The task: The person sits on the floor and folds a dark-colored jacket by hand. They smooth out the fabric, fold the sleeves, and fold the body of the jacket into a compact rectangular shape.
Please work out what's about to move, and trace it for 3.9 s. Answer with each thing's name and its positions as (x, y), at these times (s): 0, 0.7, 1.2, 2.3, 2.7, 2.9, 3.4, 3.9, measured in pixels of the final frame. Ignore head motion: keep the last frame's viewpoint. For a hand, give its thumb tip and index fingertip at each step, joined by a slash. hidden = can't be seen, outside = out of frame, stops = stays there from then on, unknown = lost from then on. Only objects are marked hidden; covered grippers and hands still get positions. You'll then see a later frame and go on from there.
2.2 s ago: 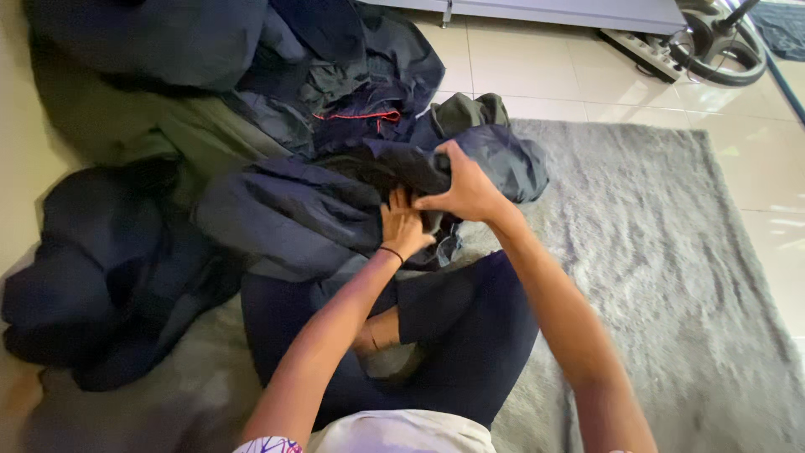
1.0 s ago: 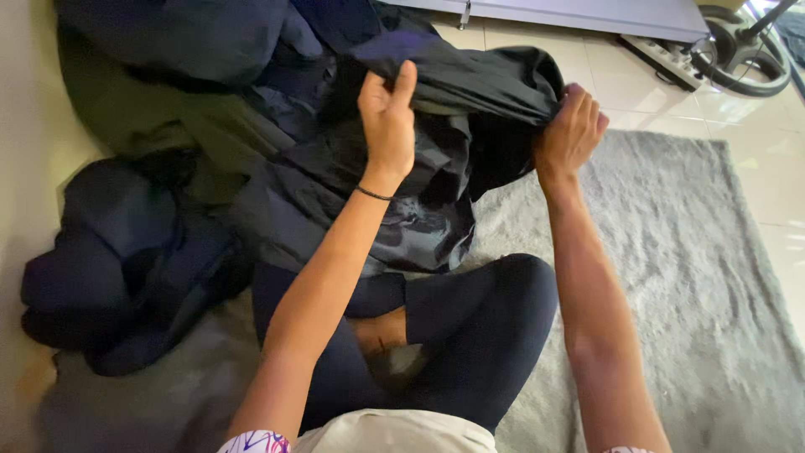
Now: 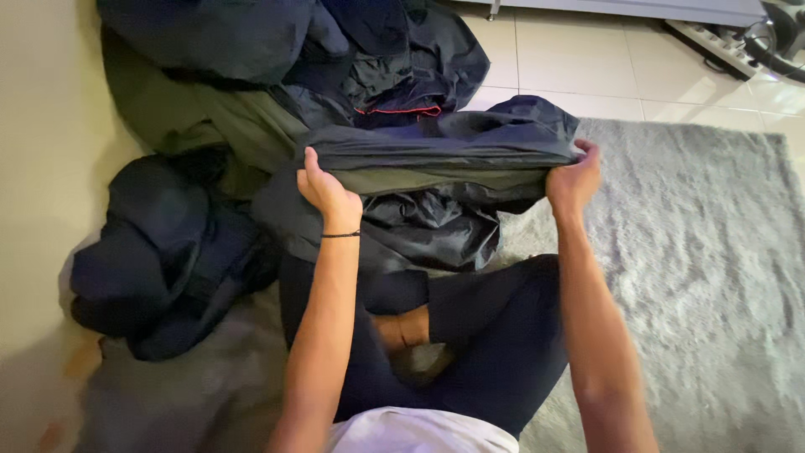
dark jacket with olive lining: (421, 176) (443, 197) (449, 195) (461, 199) (468, 200) stops
left hand: (302, 150)/(315, 157) (284, 174)/(287, 200) (383, 188)/(383, 196) (366, 242)/(368, 232) (386, 264)/(389, 252) (391, 265)/(388, 260) (372, 246)/(370, 211) (365, 216)/(373, 203)
right hand: (558, 153)/(575, 140) (624, 192)/(626, 167) (570, 192)/(600, 163) (521, 193)/(568, 162) (385, 222)/(381, 216) (371, 228)/(386, 231) (379, 229)/(387, 231) (406, 195)/(412, 195)

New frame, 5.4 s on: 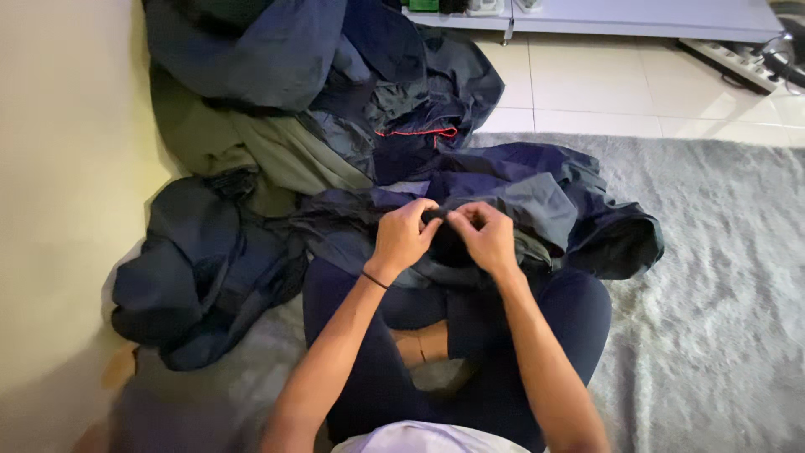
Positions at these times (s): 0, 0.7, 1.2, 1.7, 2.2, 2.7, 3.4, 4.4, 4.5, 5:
dark jacket with olive lining: (491, 195) (482, 213) (470, 213) (481, 202) (474, 213) (468, 204) (472, 207) (465, 213) (460, 211) (452, 207)
left hand: (440, 227)/(437, 214) (401, 206)/(394, 200) (335, 202)/(323, 191) (477, 231)/(472, 226) (416, 222)/(411, 219) (485, 250)/(483, 228) (450, 217)/(447, 214) (430, 190)/(435, 194) (419, 205)/(403, 181) (488, 289)/(450, 252)
right hand: (452, 223)/(461, 218) (517, 207)/(520, 206) (561, 207)/(561, 210) (498, 223)/(502, 224) (545, 217)/(546, 219) (502, 234)/(506, 238) (535, 244)/(530, 234) (507, 251)/(512, 238) (522, 237)/(519, 240) (542, 220)/(543, 236)

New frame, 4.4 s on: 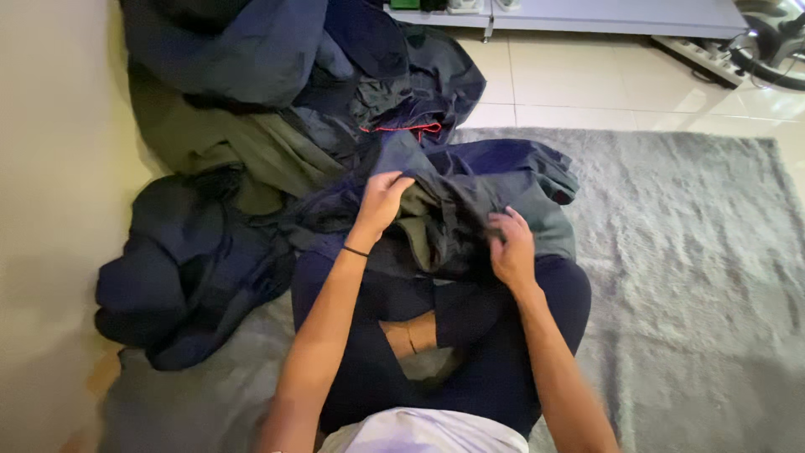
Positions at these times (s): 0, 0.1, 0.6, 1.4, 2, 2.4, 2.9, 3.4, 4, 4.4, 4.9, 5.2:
left hand: (413, 182)/(417, 186) (402, 196)/(386, 173) (471, 277)/(433, 243) (461, 255)/(467, 228) (459, 276)/(466, 241) (493, 322)/(500, 321) (427, 217)/(420, 238) (429, 209)/(411, 219) (424, 211)/(425, 216) (365, 191)/(369, 199) (346, 201)/(350, 211) (354, 205)/(365, 216)
right hand: (488, 240)/(493, 227) (502, 226)/(499, 229) (520, 209)/(522, 224) (463, 242)/(478, 236) (564, 190)/(553, 200) (572, 185)/(563, 196) (548, 197)/(543, 209) (458, 239)/(456, 235) (440, 238)/(446, 245) (481, 235)/(485, 241) (502, 231)/(503, 239) (495, 236)/(494, 243)

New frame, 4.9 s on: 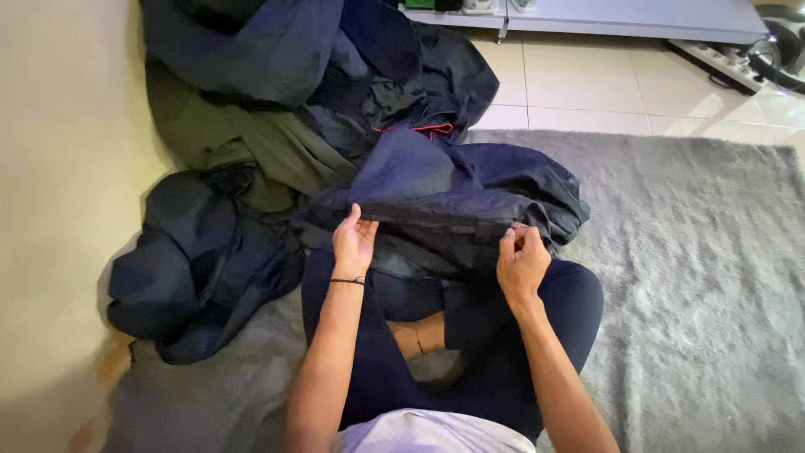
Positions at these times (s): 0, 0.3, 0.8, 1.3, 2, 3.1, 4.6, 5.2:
dark jacket with olive lining: (447, 204) (443, 204) (444, 203) (447, 201) (450, 201) (452, 205) (512, 186) (488, 199)
left hand: (357, 199)/(361, 210) (365, 204)/(376, 215) (486, 257)/(471, 251) (477, 238)/(469, 239) (483, 246)/(476, 249) (487, 275)/(466, 235) (350, 130)/(322, 123) (448, 236)/(427, 222)
right hand: (513, 233)/(514, 241) (506, 238)/(504, 245) (514, 227)/(510, 239) (484, 253)/(493, 241) (500, 246)/(502, 243) (490, 245)/(487, 237) (631, 151)/(672, 123) (505, 191)/(552, 184)

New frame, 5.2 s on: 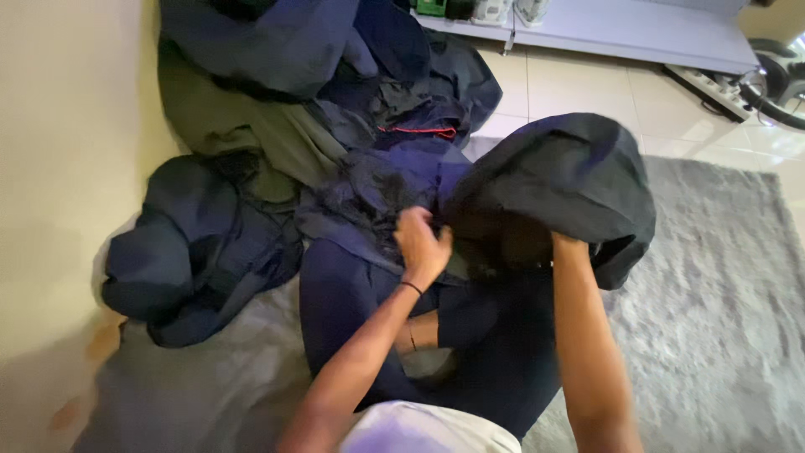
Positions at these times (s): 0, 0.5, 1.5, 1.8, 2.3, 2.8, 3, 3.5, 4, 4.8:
dark jacket with olive lining: (491, 201) (431, 178) (446, 206) (443, 211) (447, 207) (456, 203) (454, 209) (430, 195) (421, 189) (424, 210)
left hand: (449, 235)/(429, 219) (360, 94)/(375, 54) (373, 207)/(373, 164) (373, 205)/(358, 173) (414, 184)/(421, 132) (436, 208)/(448, 150) (459, 212)/(438, 148) (371, 102)/(362, 79) (266, 69)/(243, 77) (362, 194)/(339, 148)
right hand: (508, 194)/(553, 190) (487, 238)/(514, 193) (423, 276)/(439, 210) (439, 227)/(432, 221) (403, 215)/(396, 198) (394, 214)/(393, 197) (396, 216)/(398, 199) (403, 255)/(411, 230) (509, 249)/(510, 227) (521, 274)/(534, 276)

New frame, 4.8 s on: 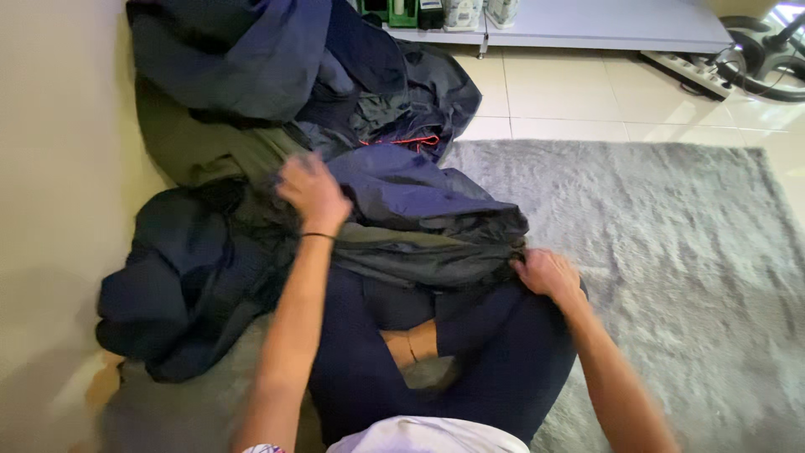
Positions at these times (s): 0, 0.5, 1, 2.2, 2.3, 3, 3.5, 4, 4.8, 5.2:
dark jacket with olive lining: (409, 216) (396, 218) (395, 217) (403, 225) (415, 221) (440, 206) (445, 204) (452, 199) (445, 200) (445, 207)
left hand: (346, 207)/(318, 163) (495, 273)/(499, 270) (448, 252)/(440, 253) (297, 211)/(286, 202) (300, 208)/(288, 187) (285, 154)/(294, 154) (327, 205)/(296, 162) (289, 155)/(287, 150) (295, 141)/(274, 138) (335, 142)/(326, 140)
right hand: (513, 270)/(526, 271) (527, 253)/(522, 244) (536, 255)/(546, 244) (533, 233)/(539, 227) (563, 215)/(563, 208) (625, 196)/(634, 184) (645, 201)/(649, 188) (654, 207)/(668, 188) (650, 206)/(643, 199) (616, 184)/(611, 180)

